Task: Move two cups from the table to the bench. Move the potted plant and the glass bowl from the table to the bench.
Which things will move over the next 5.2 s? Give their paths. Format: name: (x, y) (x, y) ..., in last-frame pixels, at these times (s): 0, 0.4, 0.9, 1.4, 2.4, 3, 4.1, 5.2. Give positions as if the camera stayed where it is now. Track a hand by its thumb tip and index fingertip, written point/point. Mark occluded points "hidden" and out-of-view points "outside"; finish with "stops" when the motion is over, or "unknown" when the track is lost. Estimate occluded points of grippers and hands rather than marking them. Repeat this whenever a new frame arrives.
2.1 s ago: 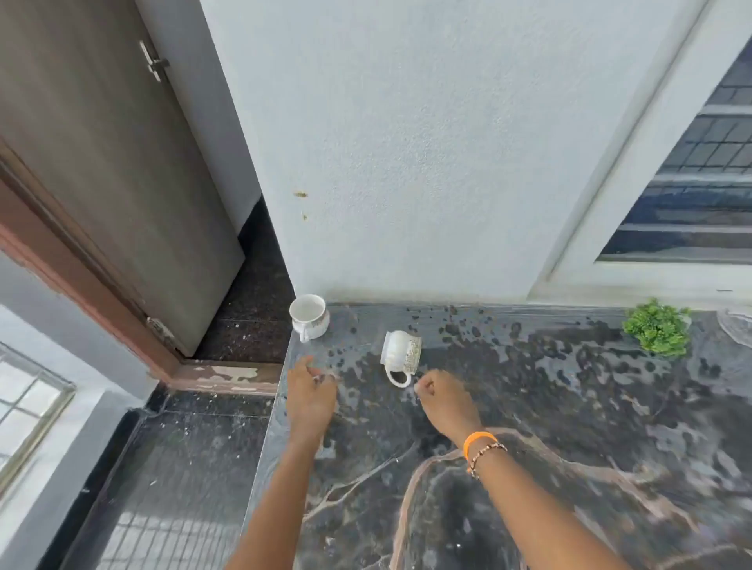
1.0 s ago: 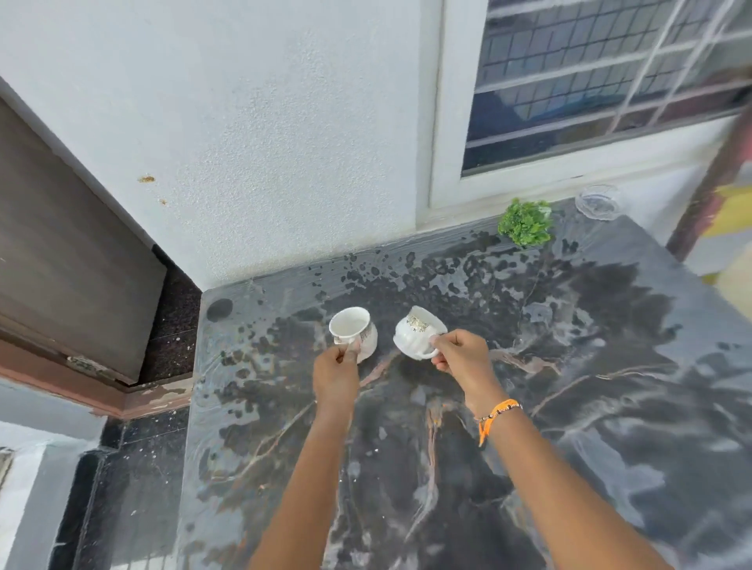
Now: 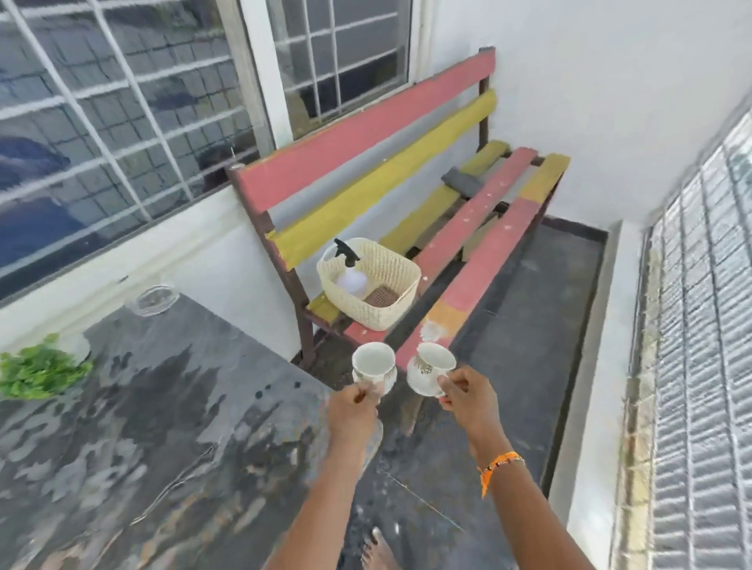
white ceramic cup: (374, 367) (404, 336) (416, 336) (412, 336) stops
white ceramic cup: (430, 368) (445, 337) (442, 328) (431, 329) stops
small green potted plant: (42, 369) (42, 369) (42, 369) (42, 369) (42, 369) (42, 369) (28, 347) (97, 349)
clear glass bowl: (153, 299) (153, 299) (153, 299) (153, 299) (153, 299) (153, 299) (145, 301) (146, 332)
left hand: (379, 385)/(378, 400) (407, 351)/(408, 357) (422, 348)/(423, 358) (419, 351)/(423, 353) (392, 351)/(393, 343) (196, 389)/(200, 377) (52, 351)/(55, 353) (114, 373)/(70, 368)
right hand: (441, 377)/(444, 390) (453, 349)/(456, 356) (450, 343)/(453, 341) (444, 347)/(446, 345) (408, 331)/(408, 332) (230, 361)/(227, 364) (148, 332)/(140, 311) (146, 355)/(152, 300)

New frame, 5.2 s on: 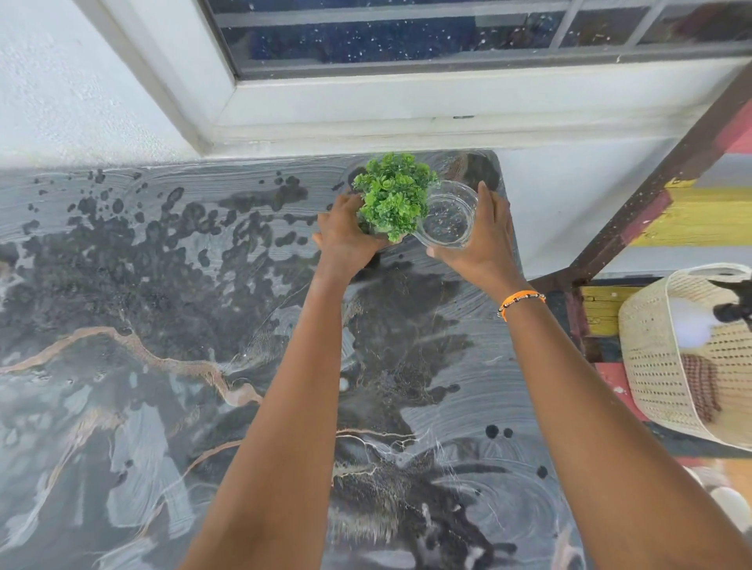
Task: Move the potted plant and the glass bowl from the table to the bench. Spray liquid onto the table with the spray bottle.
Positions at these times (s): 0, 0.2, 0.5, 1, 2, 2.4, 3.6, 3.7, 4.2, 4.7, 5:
small green potted plant: (394, 195) (390, 197) (407, 218) (569, 307) outside outside outside stops
clear glass bowl: (445, 215) (446, 216) (468, 237) (655, 333) outside outside outside stops
white spray bottle with black trigger: (693, 321) (693, 321) (693, 321) (693, 321) (693, 321) (693, 321) (693, 321) (693, 321) (688, 320) (731, 333) outside
left hand: (388, 238)/(360, 193) (391, 235)/(358, 201) (418, 254)/(390, 228) (590, 356)/(587, 327) outside outside outside outside outside outside outside
right hand: (427, 246)/(482, 180) (427, 248)/(481, 184) (447, 272)/(498, 211) (626, 364)/(690, 312) outside outside outside outside (735, 334)/(731, 305) outside outside

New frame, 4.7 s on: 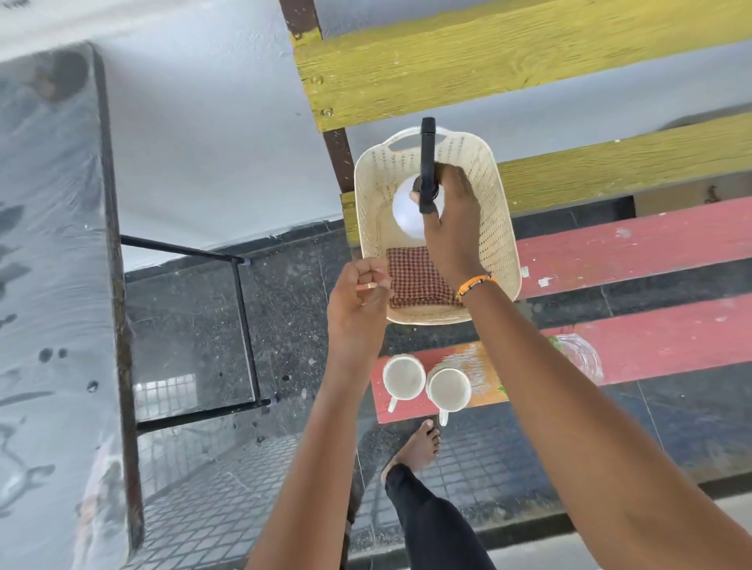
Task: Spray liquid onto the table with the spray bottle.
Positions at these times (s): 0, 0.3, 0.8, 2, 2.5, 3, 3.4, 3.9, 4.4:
white spray bottle with black trigger: (417, 205) (337, 239) outside outside outside outside outside outside outside
left hand: (386, 279)/(390, 259) (263, 301)/(259, 281) outside outside outside outside outside outside outside
right hand: (426, 194)/(425, 182) (314, 192)/(312, 170) outside outside outside outside outside outside outside

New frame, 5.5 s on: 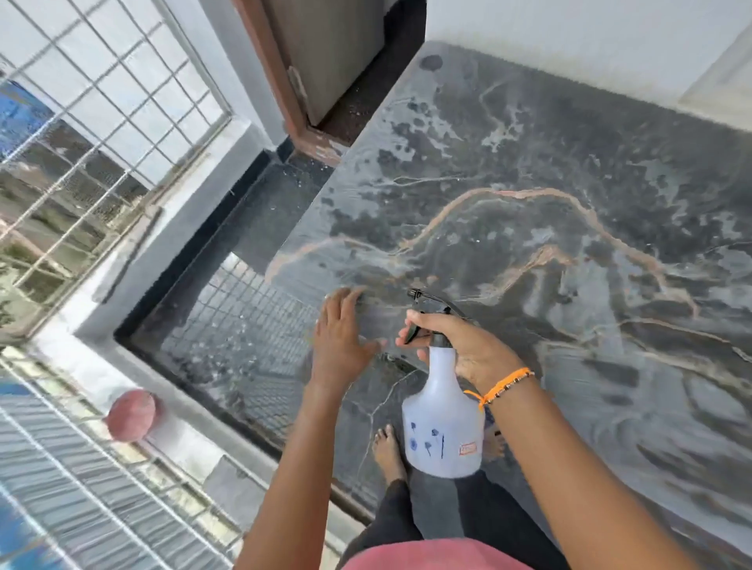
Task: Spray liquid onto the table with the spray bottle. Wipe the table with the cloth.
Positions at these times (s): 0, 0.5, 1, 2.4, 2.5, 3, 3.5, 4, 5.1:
white spray bottle with black trigger: (443, 414) (451, 448) (545, 535) outside outside outside outside outside outside
left hand: (385, 341)/(358, 292) (413, 344)/(387, 294) (484, 391)/(477, 327) outside outside outside outside outside outside
right hand: (403, 312)/(406, 325) (437, 342)/(432, 356) (567, 421)/(568, 443) outside outside outside outside outside outside

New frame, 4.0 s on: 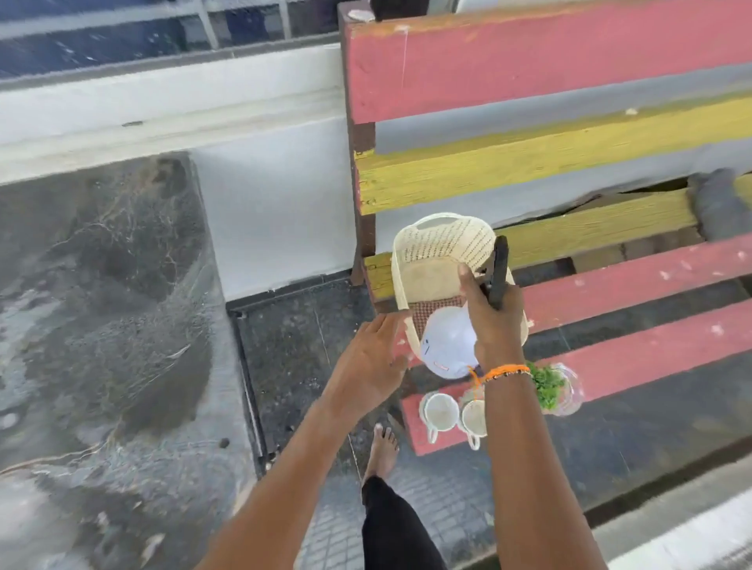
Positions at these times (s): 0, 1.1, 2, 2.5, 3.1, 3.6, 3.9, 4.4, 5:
white spray bottle with black trigger: (455, 336) (429, 263) (429, 263) hidden hidden hidden hidden hidden hidden
red checkered cloth: (425, 313) (440, 325) (276, 386) outside outside outside outside outside outside
left hand: (409, 348)/(410, 304) (403, 306)/(411, 291) (271, 379)/(284, 370) outside outside outside outside outside outside
right hand: (458, 265)/(469, 293) (459, 310)/(460, 288) (292, 350)/(271, 364) outside outside outside outside outside outside

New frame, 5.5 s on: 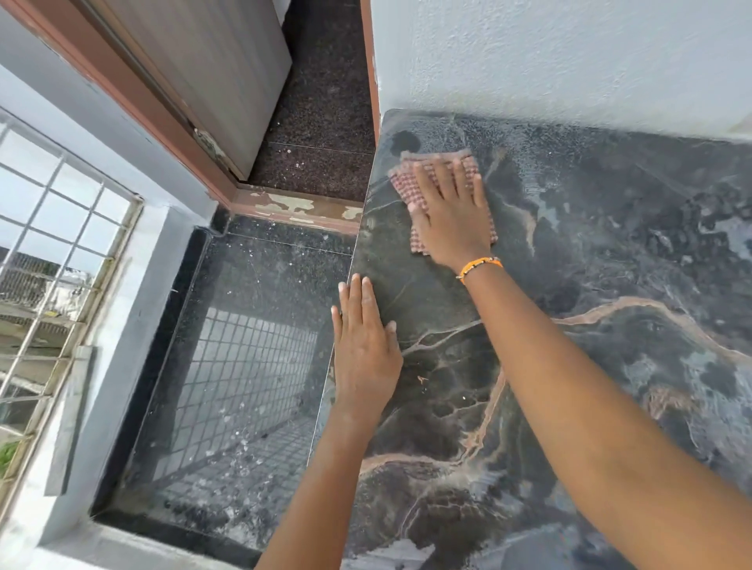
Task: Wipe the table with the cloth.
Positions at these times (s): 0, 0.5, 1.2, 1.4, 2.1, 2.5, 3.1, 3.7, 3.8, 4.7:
red checkered cloth: (437, 197) (423, 250) (448, 205) (406, 152) (650, 203) (434, 223) (667, 327) (539, 335) (611, 339) (728, 255)
left hand: (385, 317)/(360, 275) (401, 313)/(365, 270) (428, 300)/(374, 251) (428, 302)/(377, 250) (480, 332)/(422, 256) (412, 333)/(389, 284) (463, 390)/(426, 321) (532, 411)/(487, 335) (595, 423)/(558, 338) (711, 382)/(656, 295)
right hand: (415, 207)/(421, 167) (393, 261)/(389, 220) (416, 209)/(425, 166) (379, 157)/(382, 120) (622, 194)/(651, 160) (406, 234)/(410, 189) (633, 326)/(657, 282) (509, 351)/(504, 303) (588, 357)/(587, 308) (696, 265)/(700, 217)

